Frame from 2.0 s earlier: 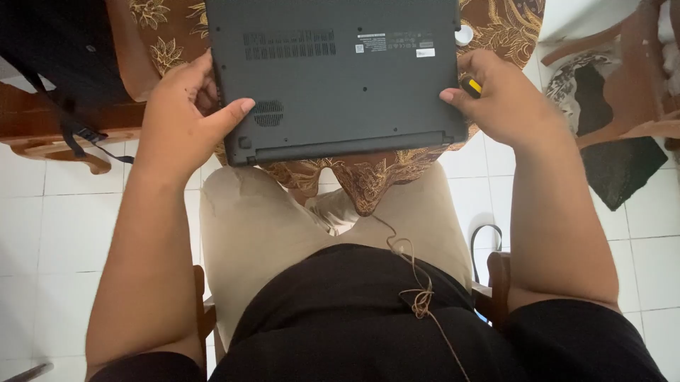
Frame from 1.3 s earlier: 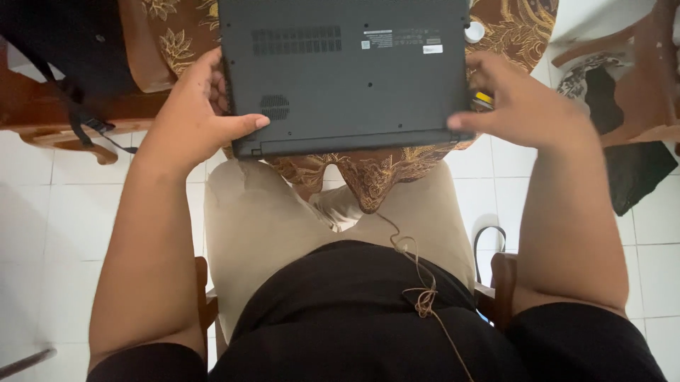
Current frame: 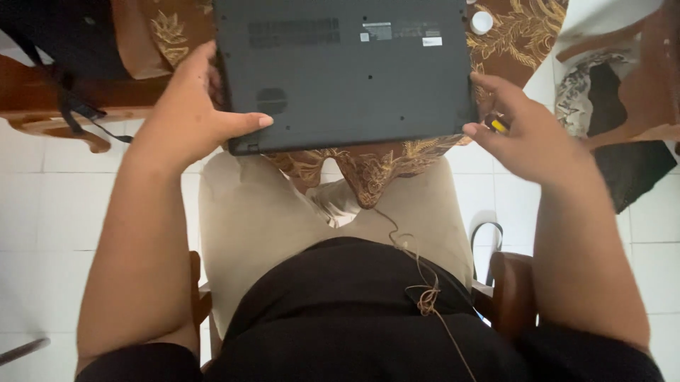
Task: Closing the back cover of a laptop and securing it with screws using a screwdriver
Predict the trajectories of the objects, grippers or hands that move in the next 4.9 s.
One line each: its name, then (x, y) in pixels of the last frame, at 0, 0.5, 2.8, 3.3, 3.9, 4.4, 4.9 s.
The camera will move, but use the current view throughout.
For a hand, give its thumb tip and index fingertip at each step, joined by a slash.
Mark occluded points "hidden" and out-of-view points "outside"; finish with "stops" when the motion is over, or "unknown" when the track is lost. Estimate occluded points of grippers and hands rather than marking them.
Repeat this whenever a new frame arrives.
yellow and black screwdriver: (497, 125) (492, 140) (478, 141) (499, 127) (498, 127) (494, 133) (489, 132)
left hand: (268, 120)/(241, 50) (268, 122)/(239, 60) outside outside outside/(246, 13) outside outside
right hand: (465, 126)/(473, 76) (469, 128)/(472, 91) (451, 134)/(462, 94) (462, 119)/(463, 96) (460, 118)/(459, 102) (455, 125)/(461, 112) (454, 126)/(460, 111)

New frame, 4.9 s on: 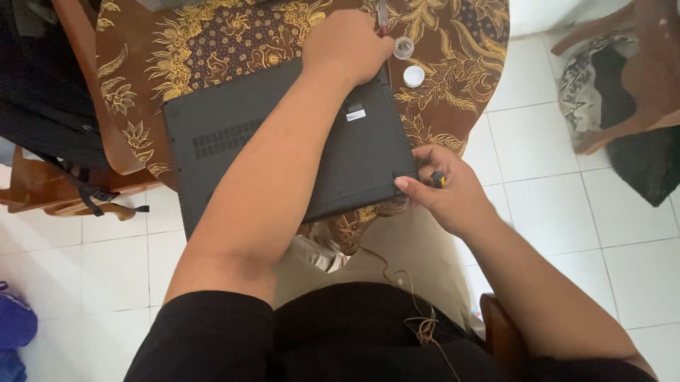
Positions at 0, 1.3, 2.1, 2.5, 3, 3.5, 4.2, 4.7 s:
black laptop with white labels: (289, 138) (301, 143) (305, 150) (300, 157) (299, 157) (281, 150) (237, 195) (268, 195)
yellow and black screwdriver: (438, 180) (432, 179) (440, 177) (441, 175) (440, 177) (490, 231) (442, 273) (426, 236)
left hand: (381, 40)/(365, 56) (386, 27)/(351, 64) (249, 62)/(229, 93) (181, 164)/(153, 173) (194, 215)/(216, 201) (133, 247)/(117, 186) outside (87, 139)/(143, 145)
right hand: (401, 180)/(408, 162) (400, 168)/(395, 173) (407, 168)/(397, 155) (408, 170)/(399, 150) (405, 172)/(399, 156) (450, 215)/(446, 156) (407, 258)/(399, 196) (384, 225)/(381, 191)

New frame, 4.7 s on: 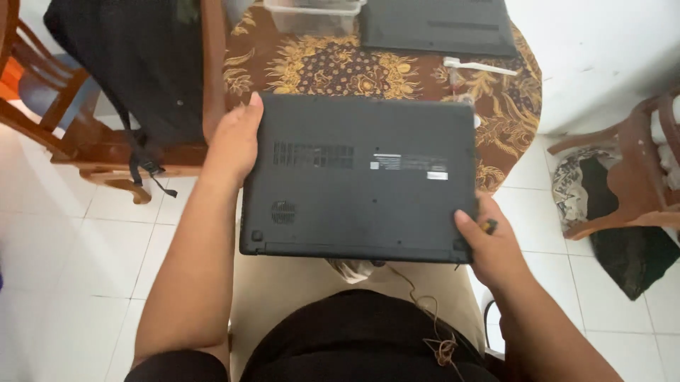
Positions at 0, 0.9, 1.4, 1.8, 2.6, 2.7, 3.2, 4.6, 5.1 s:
black laptop with white labels: (359, 175) (365, 155) (363, 156) (362, 148) (365, 141) stops
yellow and black screwdriver: (488, 227) (463, 187) (445, 221) (444, 214) (425, 147) (423, 146) (423, 141) (489, 117) (489, 117)
white toothbrush: (480, 67) (480, 67) (480, 67) (480, 67) (480, 67) hidden hidden hidden (438, 180)
left hand: (262, 92)/(276, 113) (292, 87)/(268, 77) (309, 117)/(284, 78) (326, 192)/(359, 170) (381, 177)/(364, 127) (381, 176)/(362, 129) (384, 178)/(387, 103) (378, 179)/(372, 113) (303, 187)/(293, 155)
right hand: (456, 212)/(450, 191) (452, 171)/(463, 143) (425, 220)/(432, 175) (421, 214)/(432, 167) (393, 169)/(415, 109) (392, 170)/(414, 108) (417, 151)/(411, 113) unknown

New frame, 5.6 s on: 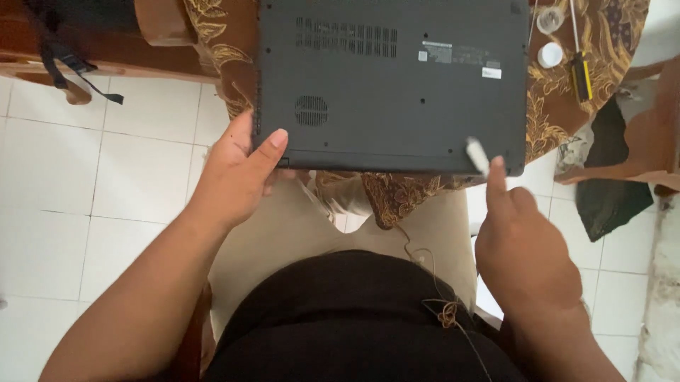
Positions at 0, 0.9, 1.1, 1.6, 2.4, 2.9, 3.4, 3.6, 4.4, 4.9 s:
white toothbrush: (484, 168) (422, 166) (503, 163) (520, 172) (413, 158) (348, 102) (266, 64) (255, 76) outside (343, 25)
left hand: (282, 131)/(286, 108) (282, 156)/(280, 121) (287, 154)/(285, 123) (305, 179)/(303, 144) (307, 194)/(316, 183) (297, 185)/(297, 182) (290, 160)/(287, 158) (288, 161)/(286, 159) (280, 155)/(256, 159) (278, 154)/(275, 156)
right hand: (495, 223)/(492, 165) (447, 217)/(437, 158) (503, 219)/(510, 162) (524, 228)/(518, 204) (443, 208)/(438, 149) (394, 152)/(357, 99) (326, 93)/(284, 70) (313, 68)/(275, 63) outside (394, 41)/(355, 10)

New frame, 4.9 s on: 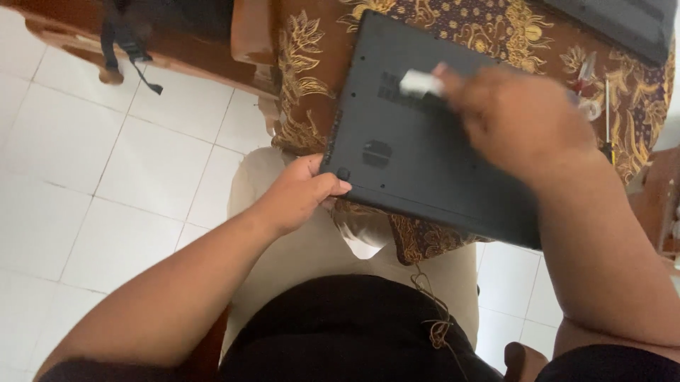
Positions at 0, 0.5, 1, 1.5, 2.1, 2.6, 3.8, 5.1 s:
black laptop with white labels: (452, 133) (455, 136) (466, 144) stops
white toothbrush: (433, 86) (529, 134) outside outside stops
tiny screw: hidden hidden hidden hidden hidden hidden (515, 234) (476, 197)
left hand: (343, 184)/(339, 185) (351, 185)/(331, 113) (398, 209)/(411, 193) (397, 206)/(412, 193) (394, 211)/(414, 195) (382, 212)/(415, 195) (498, 238)/(507, 227) (471, 195)/(470, 201)
right hand: (473, 107)/(440, 72) (534, 141)/(504, 114) (663, 136)/(668, 120) (601, 112)/(593, 116) (601, 117)/(596, 127) (595, 116)/(598, 125) (523, 249)/(524, 245) (623, 169)/(625, 201)

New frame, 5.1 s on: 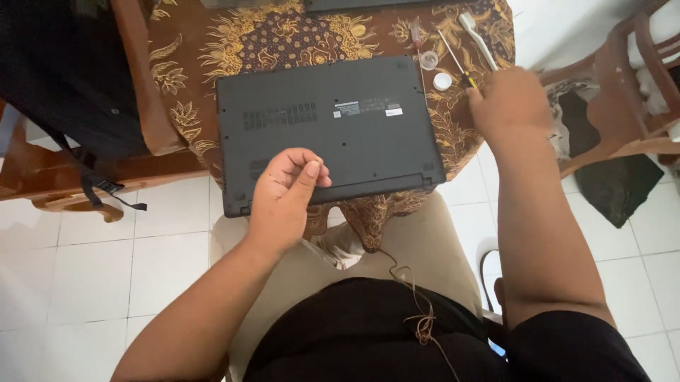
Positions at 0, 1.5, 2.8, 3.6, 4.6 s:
yellow and black screwdriver: (464, 72) (429, 171) (408, 135) (375, 132) (370, 135)
tiny screw: (320, 162) (339, 192) (337, 177) (362, 171) (363, 171)
left hand: (312, 162)/(320, 167) (335, 193)/(335, 196) (339, 199)/(330, 161) (342, 183)/(353, 181) (344, 181)/(354, 181)
right hand: (472, 87)/(494, 110) (518, 169)/(522, 133) (448, 116)/(477, 90) (402, 124)/(422, 96) (393, 125)/(414, 106)

